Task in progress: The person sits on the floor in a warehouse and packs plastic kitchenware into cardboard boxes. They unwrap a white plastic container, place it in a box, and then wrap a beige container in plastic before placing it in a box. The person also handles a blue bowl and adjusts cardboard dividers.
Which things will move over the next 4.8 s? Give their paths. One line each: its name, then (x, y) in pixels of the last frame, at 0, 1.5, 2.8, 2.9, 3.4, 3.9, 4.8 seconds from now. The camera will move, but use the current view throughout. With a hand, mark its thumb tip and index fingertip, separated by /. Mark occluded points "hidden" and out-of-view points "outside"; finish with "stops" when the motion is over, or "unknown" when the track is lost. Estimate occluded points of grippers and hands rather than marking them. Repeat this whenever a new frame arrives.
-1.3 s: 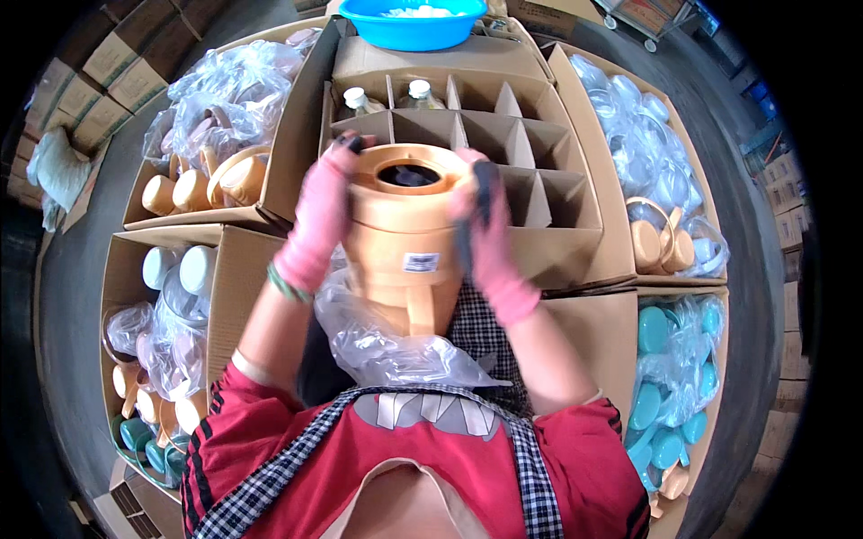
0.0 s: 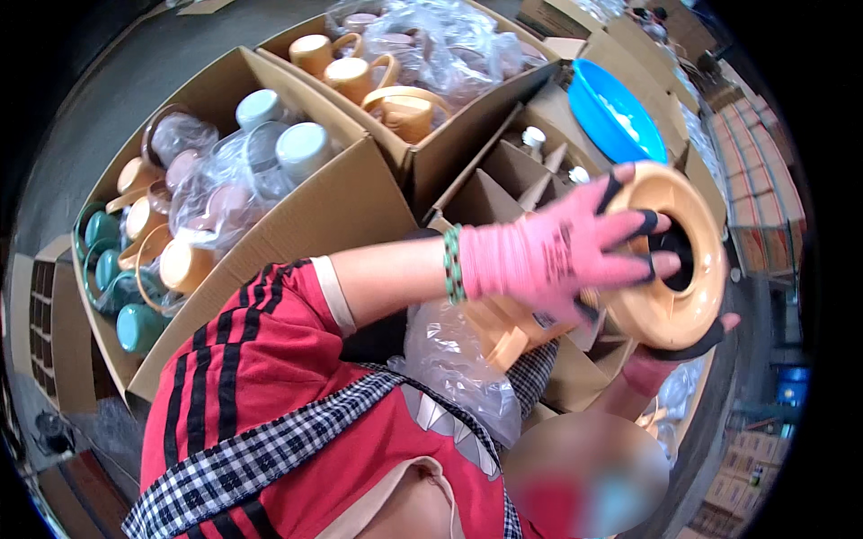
beige thermos jug body: (519, 323) (513, 282) (518, 283) (511, 281) (514, 291) (529, 292) (527, 289)
beige round thermos base cap: (661, 256) (516, 159) (479, 163) (461, 170) (454, 174) (580, 221) (549, 239)
silver glass thermos liner: (574, 183) (573, 181) (578, 218) (569, 223) (535, 250) (552, 260) hidden
left hand: (585, 325)/(670, 273) (491, 167)/(491, 162) (509, 145)/(527, 161) (503, 150)/(521, 165) (515, 164)/(534, 177) (536, 231)/(569, 162) (528, 180)/(538, 189)
right hand: (732, 320)/(709, 248) (574, 185)/(593, 176) (582, 249)/(614, 221) (568, 262)/(579, 229) (525, 270)/(539, 252) (653, 231)/(609, 209) (614, 262)/(598, 247)

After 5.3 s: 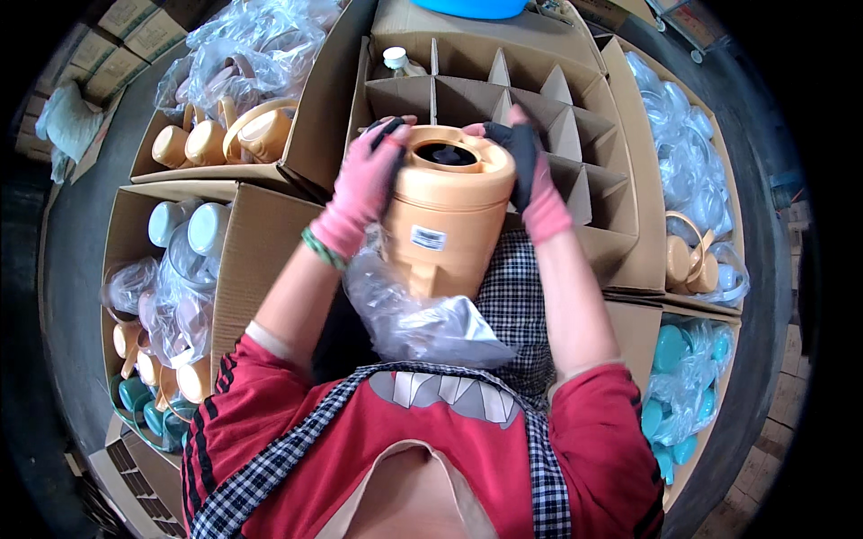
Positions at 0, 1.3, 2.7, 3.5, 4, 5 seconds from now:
beige thermos jug body: (438, 243) (457, 270) (426, 271) (456, 278) (439, 259) (426, 264)
beige round thermos base cap: (446, 164) (458, 186) (435, 201) (449, 194) (462, 202) (437, 201)
left hand: (404, 130)/(408, 123) (469, 190)/(453, 193) (408, 162)/(408, 166) (474, 222)/(450, 211) (446, 199)/(440, 195) (405, 164)/(407, 184)
right hand: (512, 111)/(469, 130) (483, 152)/(452, 150) (486, 156)/(456, 163) (488, 149)/(453, 151) (497, 164)/(466, 163) (495, 173)/(474, 172)

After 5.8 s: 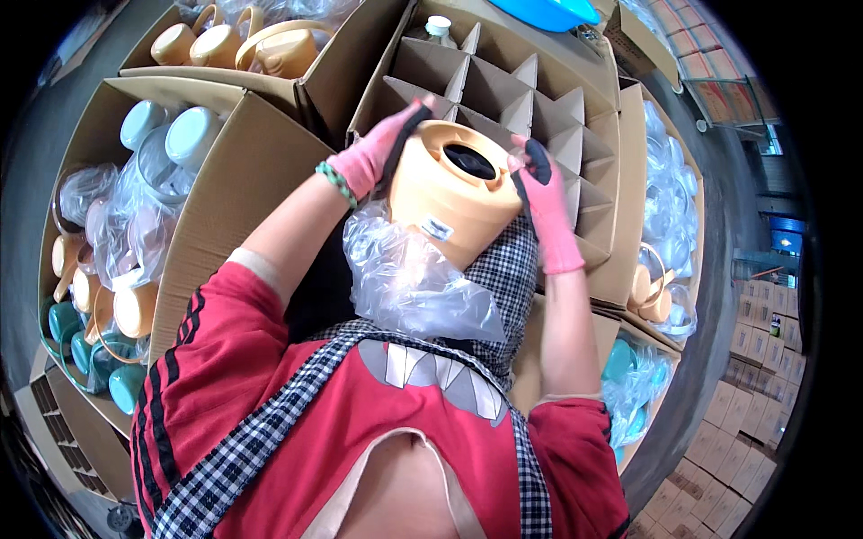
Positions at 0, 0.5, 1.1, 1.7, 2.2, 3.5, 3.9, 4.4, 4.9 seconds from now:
beige thermos jug body: (442, 226) (451, 242) (447, 239) (516, 234) (498, 243) (498, 243) (498, 243) (498, 243) (489, 228)
beige round thermos base cap: (465, 168) (479, 196) (474, 182) (579, 173) (494, 145) (494, 145) (494, 145) (494, 145) (503, 153)
clear plastic bag: (415, 283) (415, 283) (425, 299) (240, 97) outside (588, 25) (528, 47) (468, 160) (468, 125)
left hand: (428, 102)/(452, 130) (445, 133)/(457, 144) (395, 280)/(422, 207) unknown
right hand: (511, 159)/(511, 149) (470, 183)/(481, 189) (535, 235)/(530, 234) (531, 269)/(477, 271) (569, 223)/(525, 211) (611, 111)/(601, 102) (582, 153)/(586, 141) (473, 341)/(472, 320) (416, 279)/(424, 271)

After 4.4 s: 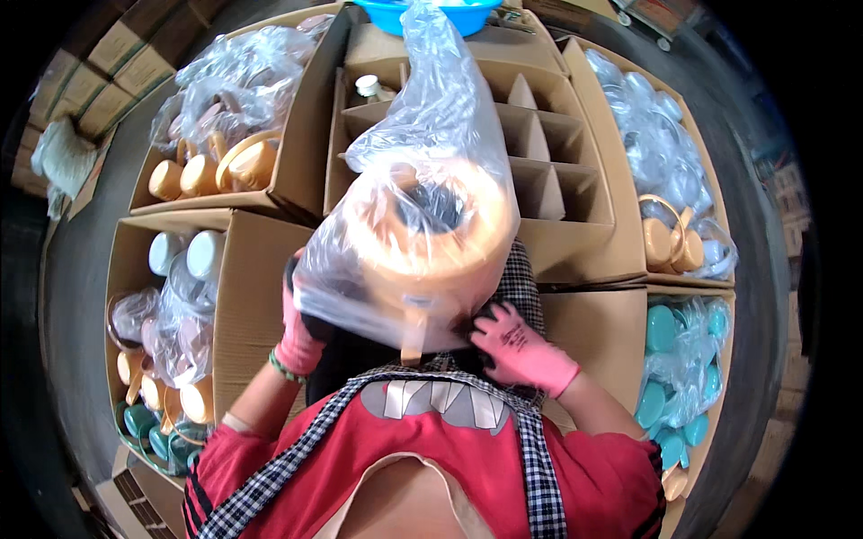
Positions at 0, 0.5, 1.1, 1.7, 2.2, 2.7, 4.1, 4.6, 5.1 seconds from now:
beige thermos jug body: (429, 286) (438, 258) (453, 323) (386, 297) (408, 254) (452, 214) (648, 184) stops
beige round thermos base cap: (431, 216) (436, 181) (532, 148) (457, 119) (467, 104) (518, 116) (688, 167) (685, 161) (683, 156)
clear plastic bag: (418, 202) (397, 170) (475, 184) (396, 182) (407, 202) (445, 176) (632, 178) (634, 173) (635, 168)
clear plastic bag: (717, 248) (717, 248) (717, 248) (717, 248) (717, 248) (717, 248) (713, 231) (712, 237) (736, 244)
left hand: (307, 272)/(320, 251) (361, 384)/(364, 362) (342, 365)/(328, 335) (318, 283)/(282, 243) (298, 275)/(264, 229) (292, 241)/(294, 209) (572, 138)/(576, 141) unknown
right hand: (490, 360)/(484, 342) (416, 321)/(421, 311) (456, 245)/(441, 203) (366, 228)/(394, 151) (427, 305)/(469, 243) (469, 277)/(485, 261) (701, 246)/(713, 261) (710, 255)/(715, 261) (746, 267)/(743, 272)

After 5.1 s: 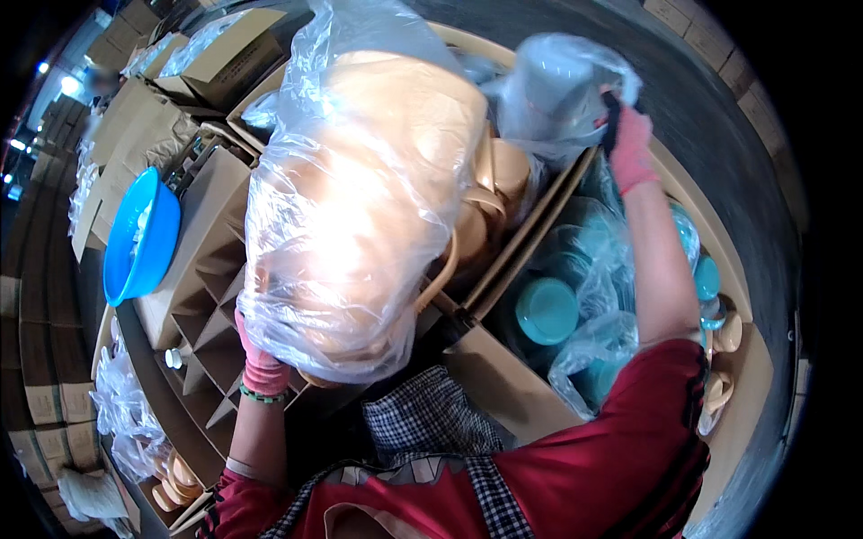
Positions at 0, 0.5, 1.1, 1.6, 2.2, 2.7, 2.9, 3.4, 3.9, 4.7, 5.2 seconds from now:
beige thermos jug body: (364, 216) (432, 229) (567, 123) (563, 134) (570, 93) (551, 129) stops
beige round thermos base cap: (405, 88) (514, 51) hidden hidden hidden hidden hidden hidden hidden hidden hidden
clear plastic bag: (357, 202) (416, 203) (559, 66) (568, 74) (541, 122) (530, 135) (530, 135) hidden hidden hidden hidden
white thermos jug: (560, 94) (712, 254) (697, 266) (692, 266) (692, 266) (691, 265) (695, 265) (771, 354) outside outside (254, 501)
clear plastic bag: (566, 88) (710, 243) (696, 260) (691, 261) (691, 260) (690, 260) (692, 257) (760, 275) (192, 506) outside (239, 509)
left hand: (251, 286)/(273, 268) (293, 263)/(307, 241) (492, 84)/(508, 98) (485, 116)/(483, 99) (520, 92)/(514, 91) (468, 233)/(486, 198) (383, 392)/(388, 369) (318, 481)/(309, 463) outside (315, 533)/(290, 522) (320, 525)/(295, 513)
right hand: (605, 92)/(608, 98) (722, 358)/(738, 355) (697, 377)/(698, 376) (688, 376)/(700, 376) (687, 377)/(699, 376) (685, 375)/(699, 376) (697, 370)/(701, 364) (763, 329)/(769, 322) unknown

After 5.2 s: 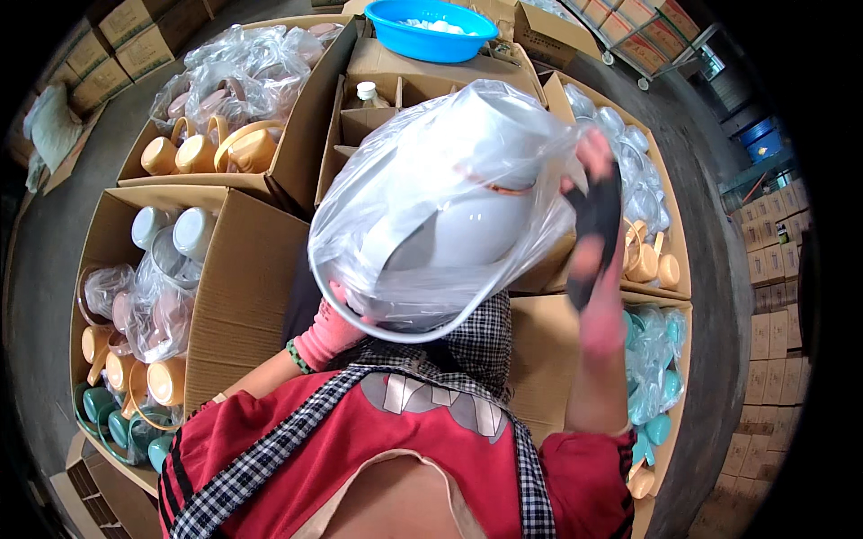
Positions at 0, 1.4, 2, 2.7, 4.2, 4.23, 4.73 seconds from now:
white thermos jug: (445, 216) (460, 233) (417, 250) (450, 199) (408, 248) (405, 248) (409, 238)
clear plastic bag: (438, 202) (410, 249) (356, 242) (278, 114) (292, 144) (281, 148) (246, 88)
left hand: (383, 311)/(377, 278) (415, 299)/(404, 265) (238, 204)/(256, 190) (172, 168)/(181, 173) (243, 199)/(241, 168) (239, 194)/(240, 177) (203, 135)/(203, 128)
right hand: (574, 241)/(579, 142) (516, 251)/(500, 217) (535, 301)/(540, 232) (437, 304)/(453, 291) (413, 347)/(418, 334) stops

